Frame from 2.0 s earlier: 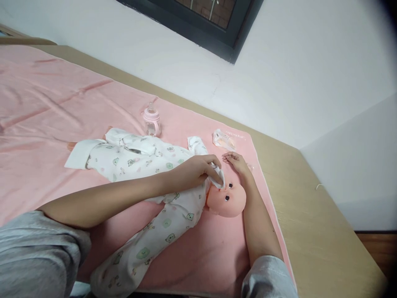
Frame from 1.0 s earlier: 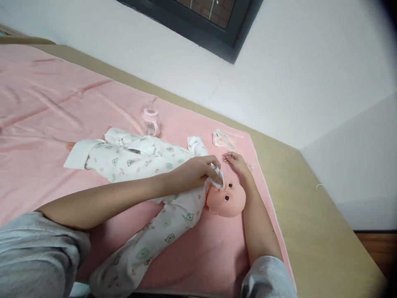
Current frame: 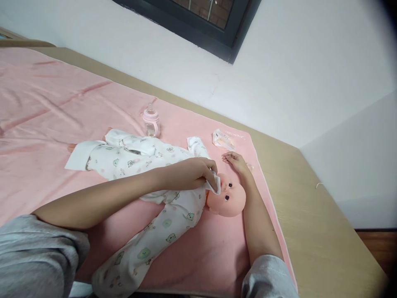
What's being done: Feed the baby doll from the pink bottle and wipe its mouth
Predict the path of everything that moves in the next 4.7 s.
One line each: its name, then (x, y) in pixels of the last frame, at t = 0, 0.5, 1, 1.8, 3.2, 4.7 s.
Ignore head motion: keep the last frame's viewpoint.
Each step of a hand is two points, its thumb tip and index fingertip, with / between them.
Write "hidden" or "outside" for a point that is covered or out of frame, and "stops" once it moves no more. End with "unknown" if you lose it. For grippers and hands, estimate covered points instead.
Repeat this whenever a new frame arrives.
white folded wipe: (215, 185) (215, 183) (214, 180) (214, 176) (219, 173) (220, 163)
left hand: (199, 178)/(218, 193) (199, 177)/(216, 191) (198, 174)/(216, 189) (198, 170)/(216, 185) (205, 171)/(221, 181) (208, 164)/(225, 170)

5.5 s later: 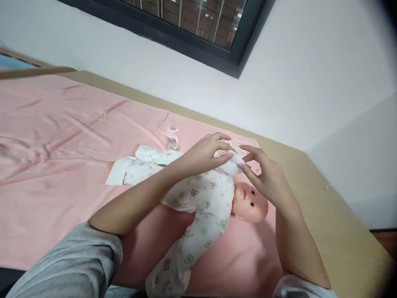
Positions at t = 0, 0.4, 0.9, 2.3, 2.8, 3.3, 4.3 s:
white folded wipe: (234, 158) (247, 161) (241, 139) (241, 146) stops
pink baby bottle: (172, 137) (172, 137) (172, 137) (172, 137) (173, 134) (202, 125) (242, 165)
clear bottle cap: (263, 172) (263, 172) (263, 172) (261, 174) (261, 174) (262, 173) (268, 162)
left hand: (232, 155)/(237, 155) outside unknown
right hand: (243, 166)/(241, 148) (257, 161)/(262, 163) (248, 146)/(247, 141) (255, 173)/(268, 169) (255, 173)/(268, 170) unknown

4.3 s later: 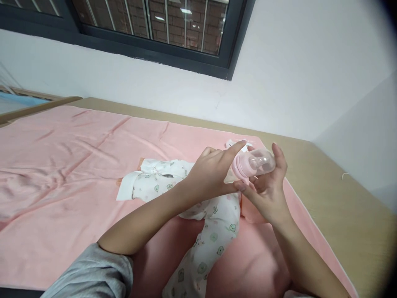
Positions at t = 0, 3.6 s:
pink baby bottle: (243, 166) (284, 169)
clear bottle cap: (262, 162) (295, 159)
left hand: (246, 184)/(245, 144) outside/(282, 297)
right hand: (238, 189)/(273, 145) (286, 179)/(292, 175)

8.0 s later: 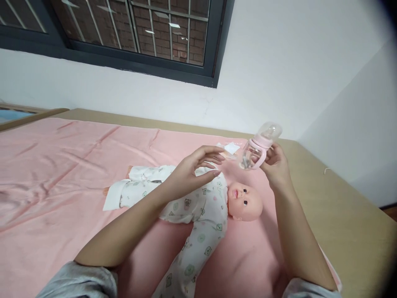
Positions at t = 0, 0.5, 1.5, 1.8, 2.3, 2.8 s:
pink baby bottle: (256, 151) (227, 172) (212, 164) (193, 146) (167, 140) (164, 152)
clear bottle cap: (269, 133) (241, 153) (236, 164) (277, 141) (259, 171) (259, 171)
left hand: (220, 174)/(226, 154) (226, 186)/(223, 151) (213, 176)/(216, 147) (193, 154)/(196, 133) (167, 147)/(169, 131) (163, 156)/(164, 144)
right hand: (251, 161)/(262, 141) (219, 190)/(234, 155) (238, 179)/(255, 152) (274, 152)/(295, 136) (256, 169)/(263, 163) (262, 166)/(267, 163)

